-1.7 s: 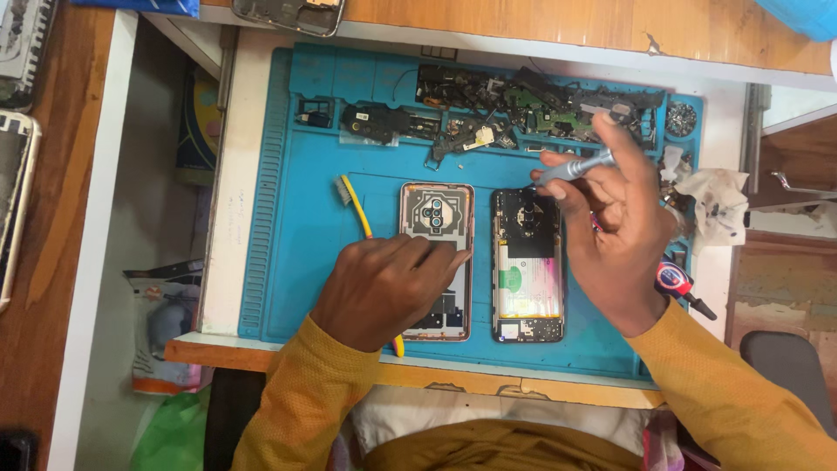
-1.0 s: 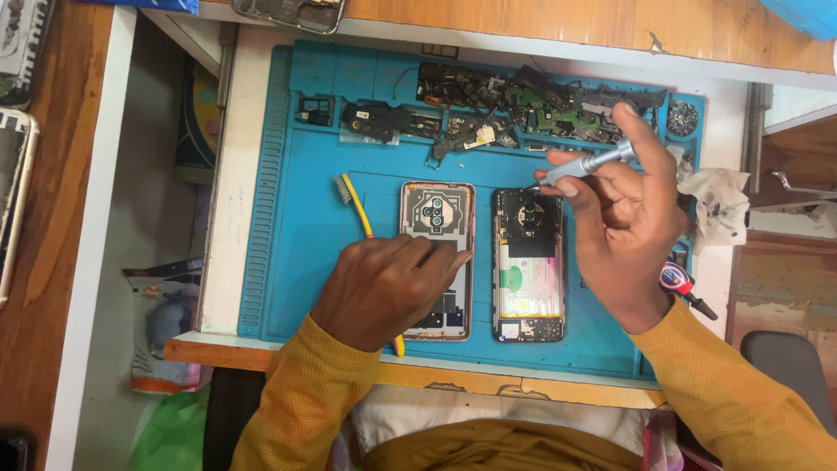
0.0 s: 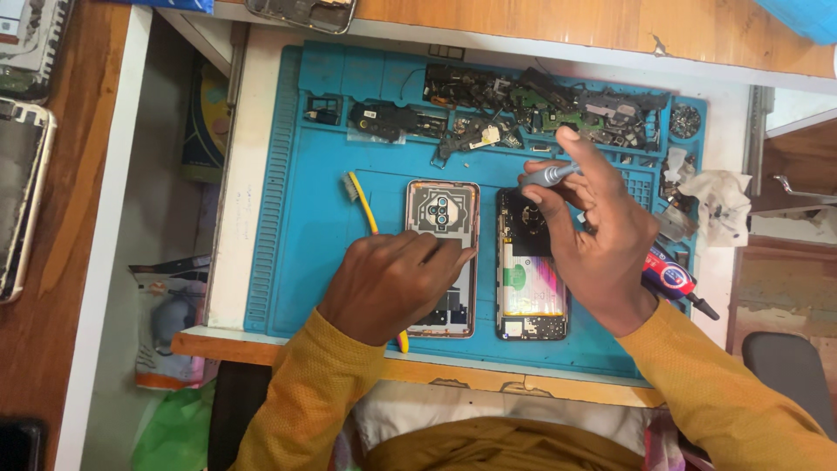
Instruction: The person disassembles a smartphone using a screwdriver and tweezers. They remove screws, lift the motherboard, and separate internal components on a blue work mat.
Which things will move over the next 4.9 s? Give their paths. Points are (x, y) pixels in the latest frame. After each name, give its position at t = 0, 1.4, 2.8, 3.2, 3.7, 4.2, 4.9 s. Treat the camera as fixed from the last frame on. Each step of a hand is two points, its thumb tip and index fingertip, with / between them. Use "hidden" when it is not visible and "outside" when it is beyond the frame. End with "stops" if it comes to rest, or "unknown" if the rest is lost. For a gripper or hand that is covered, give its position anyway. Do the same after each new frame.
silver precision screwdriver: (549, 175) (547, 182) (566, 161) (570, 161) (540, 182) (551, 179) (578, 169)
right hand: (538, 187)/(569, 130) (541, 195)/(562, 151) (557, 172)/(603, 111) (562, 172)/(609, 113) (532, 190)/(559, 138) (543, 193)/(573, 138) (556, 186)/(622, 123)

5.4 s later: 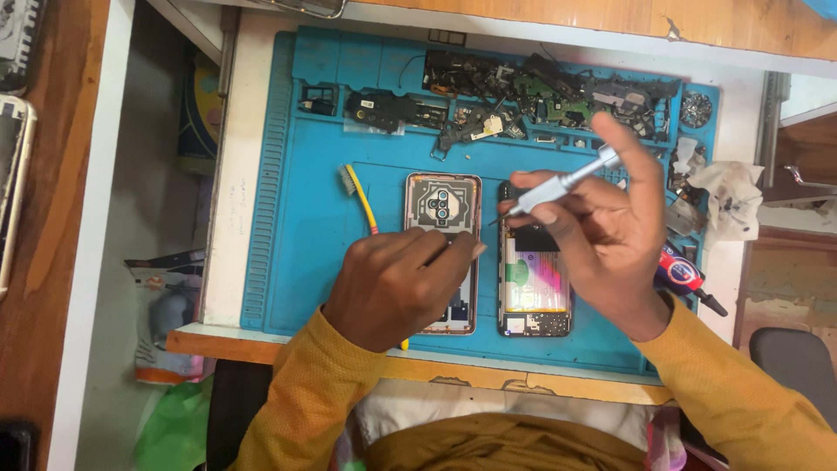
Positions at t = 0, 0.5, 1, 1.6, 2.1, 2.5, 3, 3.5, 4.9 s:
silver precision screwdriver: (560, 186) (562, 173) (546, 184) (534, 197) (541, 191) (564, 183) (569, 188) (613, 173) (649, 174)
black motherboard cover plate: (532, 225) (532, 225) (532, 225) (532, 225) (532, 225) (532, 225) (532, 225) (529, 212) (437, 211)
left hand: (474, 252)/(456, 258) (457, 273)/(443, 264) (463, 273)/(436, 275) (456, 261)/(442, 262) (467, 256)/(435, 271) (468, 247)/(456, 243) (470, 255)/(445, 258) (461, 261)/(428, 268) (412, 199)/(416, 214)
right hand: (545, 206)/(605, 115) (545, 192)/(591, 125) (534, 193)/(565, 135) (584, 183)/(541, 155) (568, 186)/(566, 146) (547, 197)/(594, 128) (584, 208)/(619, 129) (564, 252)/(560, 220) (545, 206)/(558, 192)

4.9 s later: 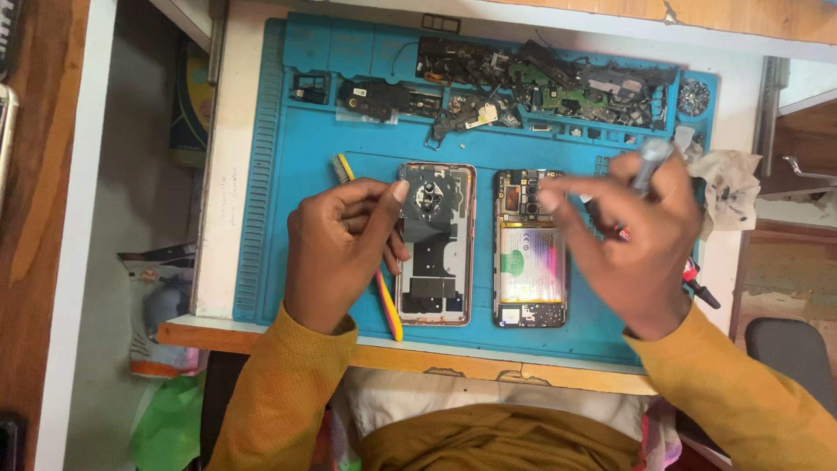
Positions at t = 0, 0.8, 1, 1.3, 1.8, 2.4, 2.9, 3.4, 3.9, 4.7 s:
silver precision screwdriver: (647, 164) (618, 132) (602, 137) (636, 146) (631, 145) (631, 145) (631, 145) (631, 145) (631, 145) (625, 149)
opened smartphone body with battery: (530, 249) (530, 249) (530, 249) (530, 249) (528, 251) (525, 249) (527, 220) (524, 220) (524, 218) (514, 217)
left hand: (405, 191)/(410, 206) (420, 205)/(410, 186) (424, 209)/(416, 191) (467, 253)/(460, 230) (509, 332)/(509, 274) (505, 328)/(515, 266) (528, 324)/(519, 279) (522, 316)/(516, 276) (500, 305)/(514, 276) (491, 312)/(510, 275)
right hand: (542, 197)/(555, 183) (566, 248)/(571, 160) (563, 232)/(562, 169) (610, 154)/(608, 132) (590, 179)/(588, 158) (538, 252)/(544, 160) (549, 228)/(562, 122) (546, 227)/(558, 125) (535, 229)/(557, 121) (633, 154)/(648, 114)

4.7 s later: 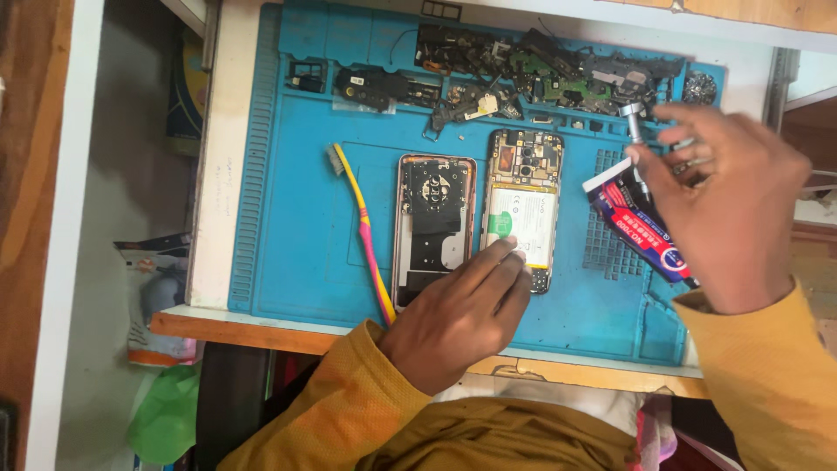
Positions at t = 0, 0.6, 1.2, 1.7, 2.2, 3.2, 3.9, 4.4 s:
silver precision screwdriver: (637, 141) (621, 214) (616, 245) (593, 263) (601, 263) (602, 263) (612, 273) (616, 246)
left hand: (496, 307)/(516, 269) (519, 299)/(513, 245) (523, 298)/(517, 240) (520, 297)/(515, 242) (521, 294)/(514, 240) (523, 296)/(522, 256) (526, 298)/(525, 278) (497, 282)/(506, 263)
right hand: (643, 147)/(659, 106) (616, 239)/(690, 144) (612, 265)/(639, 194) (603, 266)/(591, 242) (653, 252)/(613, 215) (615, 269)/(606, 228) (606, 292)/(673, 222) (609, 254)/(640, 191)

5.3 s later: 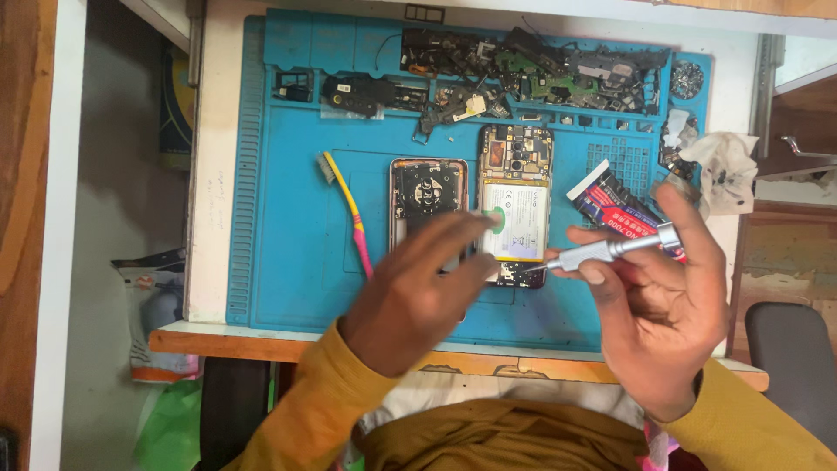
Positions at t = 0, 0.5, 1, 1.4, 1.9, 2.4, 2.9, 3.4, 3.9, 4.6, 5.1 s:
silver precision screwdriver: (605, 250) (551, 259) (534, 277) (538, 281) (538, 282) (550, 265) (560, 248) (560, 245) (599, 227) stops
small black speaker module: (517, 275) (517, 275) (517, 275) (517, 275) (517, 275) (517, 275) (517, 275) (517, 275) (517, 275) (513, 273) (494, 256)
left hand: (483, 277)/(485, 261) (423, 270)/(419, 250) (430, 268)/(412, 255) (436, 276)/(430, 259) (465, 294)/(468, 269) (480, 300)/(469, 265) (465, 295)/(476, 269) (470, 299)/(477, 276) (467, 295)/(476, 273) (469, 296)/(486, 268) (471, 283)/(476, 242)
right hand: (596, 265)/(668, 189) (544, 284)/(577, 202) (539, 287)/(547, 247) (545, 286)/(552, 248) (571, 264)/(561, 244) (555, 278)/(573, 211) (550, 269)/(581, 190) (552, 269)/(594, 182) (583, 237)/(622, 165) (594, 229)/(617, 167) (597, 232)/(621, 164)

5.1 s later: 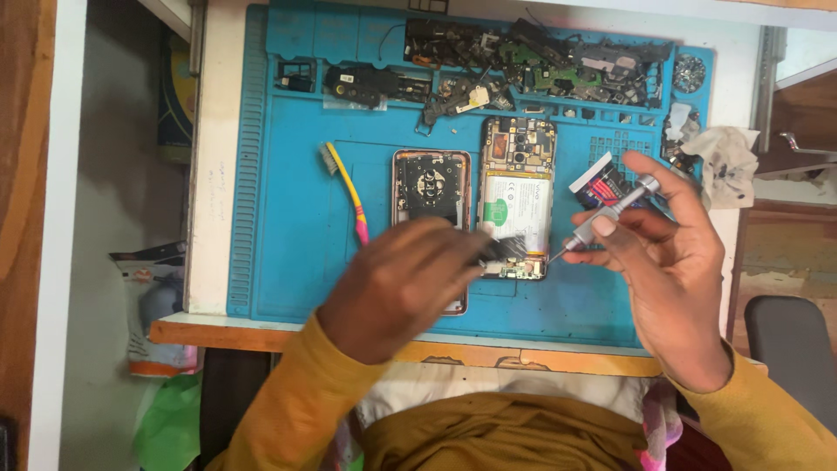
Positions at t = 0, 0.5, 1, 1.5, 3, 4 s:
silver precision screwdriver: (605, 217) (597, 253) (593, 271) stops
opened smartphone body with battery: (515, 198) (515, 198) (515, 198) (513, 201) (536, 236) (584, 172)
small black speaker module: (498, 249) (424, 216) stops
red and blue glue tube: (612, 195) (614, 218) (629, 217) stops
left hand: (476, 276)/(481, 234) (424, 231)/(419, 201) (479, 291)/(477, 258) (467, 293)/(478, 269) (532, 208)/(562, 186) (549, 283)/(548, 267)
right hand: (601, 226)/(625, 158) (576, 236)/(580, 200) (581, 183)/(597, 130) (542, 178)/(558, 121) (550, 279)/(544, 157) (582, 232)/(612, 121)

